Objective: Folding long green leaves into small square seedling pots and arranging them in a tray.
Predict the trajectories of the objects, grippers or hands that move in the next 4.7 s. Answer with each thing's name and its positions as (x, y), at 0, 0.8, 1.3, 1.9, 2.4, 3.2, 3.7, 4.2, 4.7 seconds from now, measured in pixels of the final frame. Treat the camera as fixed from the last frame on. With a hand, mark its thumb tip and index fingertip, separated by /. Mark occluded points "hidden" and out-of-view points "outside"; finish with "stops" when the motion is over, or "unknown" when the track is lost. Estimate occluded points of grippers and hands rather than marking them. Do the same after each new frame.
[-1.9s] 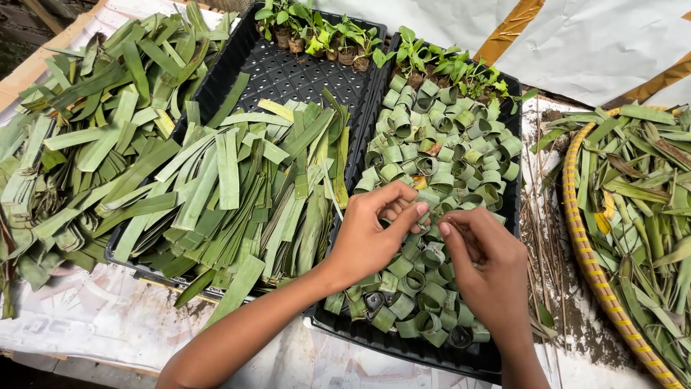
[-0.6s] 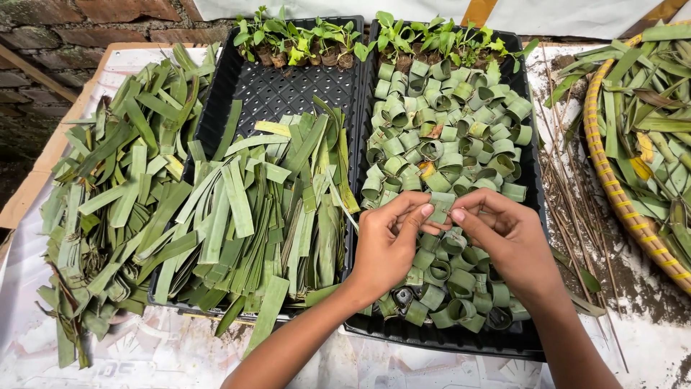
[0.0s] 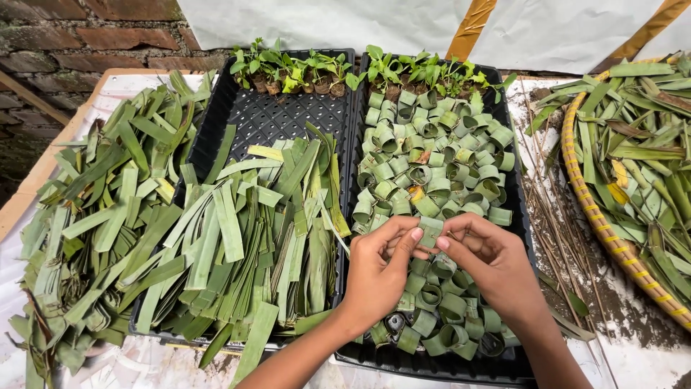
thin brown pinning stick: hidden hidden (548, 272) (549, 253) stops
green leaf strip: hidden hidden hidden hidden hidden hidden (279, 212) (304, 220) (311, 210)
left hand: (419, 233)/(428, 229) (418, 232)/(425, 228) (404, 239)/(411, 230) (382, 248)/(389, 238) (291, 242)/(285, 224) (285, 234)/(284, 232) (270, 233)/(270, 233) (277, 243)/(281, 251) (298, 253)/(301, 252)
right hand: (438, 244)/(438, 242) (439, 238)/(437, 240) (452, 236)/(441, 250) (459, 255)/(449, 255) (440, 257)/(434, 252) (315, 216)/(304, 198) (286, 205)/(284, 205) (330, 134)/(326, 138) (325, 180)/(328, 163)

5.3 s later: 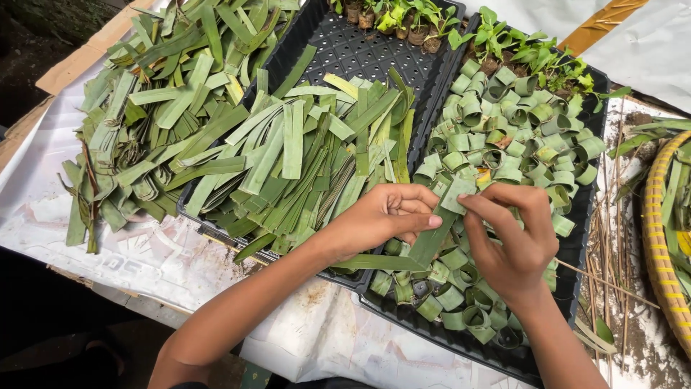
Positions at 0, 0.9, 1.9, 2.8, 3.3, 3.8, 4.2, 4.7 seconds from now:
green leaf strip: (443, 216) (506, 231) (480, 194) (520, 201) (487, 192) hidden hidden hidden
pale green leaf strip: hidden hidden hidden hidden hidden (322, 134) (287, 118) (285, 154)
left hand: (432, 220)/(445, 213) (501, 229)/(504, 229) (470, 186)/(474, 185) (501, 212)/(515, 196) (472, 208)/(479, 186) (319, 130)/(320, 108) (281, 109)/(289, 107) (258, 172)/(265, 168)
right hand: (475, 191)/(462, 196) (527, 227)/(533, 216) (483, 226)/(491, 223) (518, 210)/(519, 218) (490, 207)/(488, 207) (375, 201)/(370, 189) (346, 151)/(342, 147) (348, 155)/(347, 148)

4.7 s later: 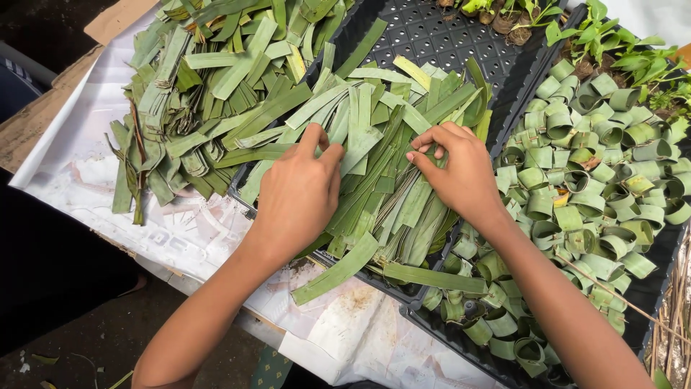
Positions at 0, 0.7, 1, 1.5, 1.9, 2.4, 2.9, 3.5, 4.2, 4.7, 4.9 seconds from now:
green leaf strip: hidden (418, 170) (415, 164) (415, 164) (424, 176) (612, 218) (652, 290) (616, 269) (613, 263) (603, 257) (611, 268)
pale green leaf strip: (356, 151) hidden hidden hidden hidden (341, 173) stops
left hand: (327, 169)/(334, 165) (380, 189)/(380, 187) (384, 193)/(383, 189) (381, 192)/(385, 186) (384, 192)/(386, 183) (555, 247)/(566, 244) (644, 296)/(646, 280) (594, 267)/(608, 266) (604, 247)/(623, 245) (597, 245)/(618, 246) (608, 260)/(633, 253)
right hand: (417, 158)/(417, 150) (444, 152)/(442, 142) (438, 159)/(433, 137) (438, 157)/(433, 138) (455, 165)/(455, 160) (661, 215)/(685, 212) (674, 302)/(686, 295) (648, 277)/(668, 261) (601, 294)/(633, 271) (602, 285)/(649, 267) (616, 278)/(615, 274)

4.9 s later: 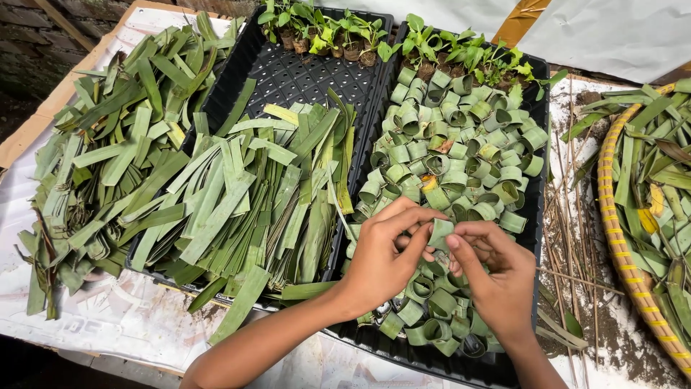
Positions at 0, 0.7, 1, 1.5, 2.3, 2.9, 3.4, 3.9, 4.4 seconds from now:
thin brown pinning stick: (561, 276) (561, 276) (561, 276) (561, 276) (460, 225) (554, 310) (558, 334) (561, 316) (567, 301)
green leaf strip: (441, 234) (450, 243) (464, 239) (458, 236) (441, 212) (445, 217) (451, 234) (448, 229) (441, 232)
left hand: (430, 229)/(447, 217) (430, 236)/(438, 222) (450, 257)/(455, 245) (446, 247)/(454, 245) (434, 222)/(439, 214) (438, 234)/(441, 222) (439, 247)/(446, 244) (441, 229)/(445, 229) (438, 225)/(442, 233)
right hand: (449, 242)/(449, 239) (459, 251)/(459, 250) (465, 249)/(467, 248) (457, 242)/(459, 246) (468, 243)/(465, 235) (458, 239)/(451, 234) (455, 247)/(454, 260) (459, 248)/(455, 246) (466, 245)/(459, 244)

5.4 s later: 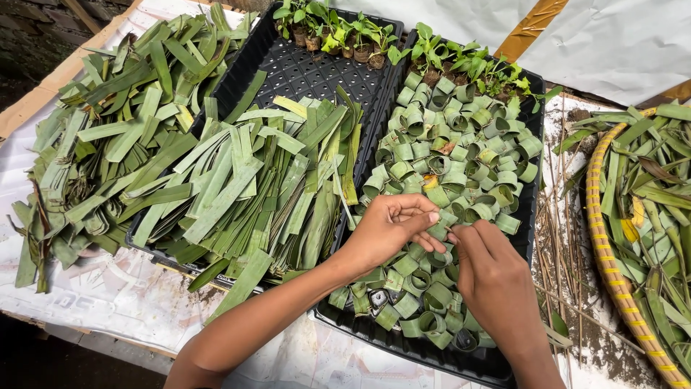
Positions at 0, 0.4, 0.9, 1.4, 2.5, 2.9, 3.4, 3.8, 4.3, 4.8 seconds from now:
thin brown pinning stick: (548, 294) (550, 289) (552, 291) (539, 323) (539, 330) (455, 238) (578, 297) (479, 230) (476, 234) (511, 249)
green leaf strip: (443, 223) (444, 224) (452, 218) (454, 226) (456, 226) (448, 223) (441, 217) (455, 225) (454, 230) (449, 224)
left hand: (441, 217)/(443, 224) (441, 219)/(442, 225) (445, 229)/(451, 213) (449, 238)/(446, 229) (449, 239)/(449, 233) (443, 229)/(446, 234) (429, 217)/(430, 218) (448, 233)/(451, 234) (450, 238)/(449, 244) (444, 225)/(447, 216)
right hand: (461, 241)/(457, 239) (458, 239)/(454, 240) (462, 234)/(460, 242) (458, 242)/(453, 253) (457, 242)/(444, 247) (462, 247)/(459, 257) (477, 226)/(478, 236) (463, 245)/(462, 234) (460, 247)/(458, 236) (455, 239)/(453, 211)

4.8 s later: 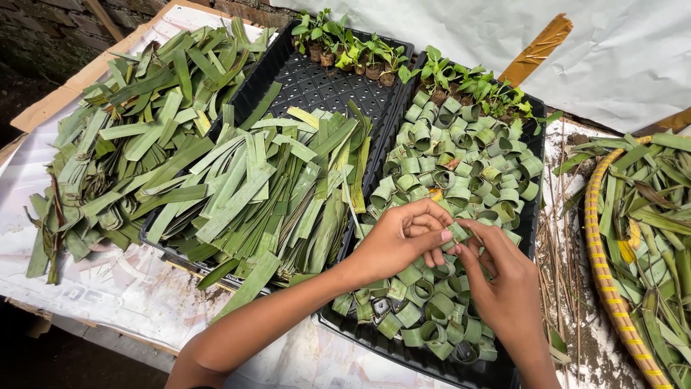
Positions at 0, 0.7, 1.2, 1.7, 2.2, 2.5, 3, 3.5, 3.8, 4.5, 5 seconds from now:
thin brown pinning stick: (509, 265) (559, 289) (556, 279) stops
green leaf strip: hidden hidden hidden hidden hidden (293, 184) (293, 184) (296, 194) (351, 195) (435, 244) (428, 231)
left hand: (450, 235)/(453, 227) (442, 238)/(442, 238) (421, 235)/(444, 213) (362, 234)/(389, 225) (287, 227)/(283, 202) (280, 228)/(284, 205) (282, 229)/(286, 207) (276, 220)/(279, 197) (337, 227)/(348, 215) (438, 241)/(429, 259) (418, 225)/(432, 217)
right hand: (460, 250)/(459, 223) (465, 247)/(469, 242) (451, 258)/(460, 235) (434, 261)/(439, 235) (323, 212)/(317, 190) (310, 180)/(307, 163) (310, 177)/(311, 166) (318, 172)/(317, 174) (372, 169)/(376, 164) (448, 257)/(444, 243) (427, 255)/(428, 237)

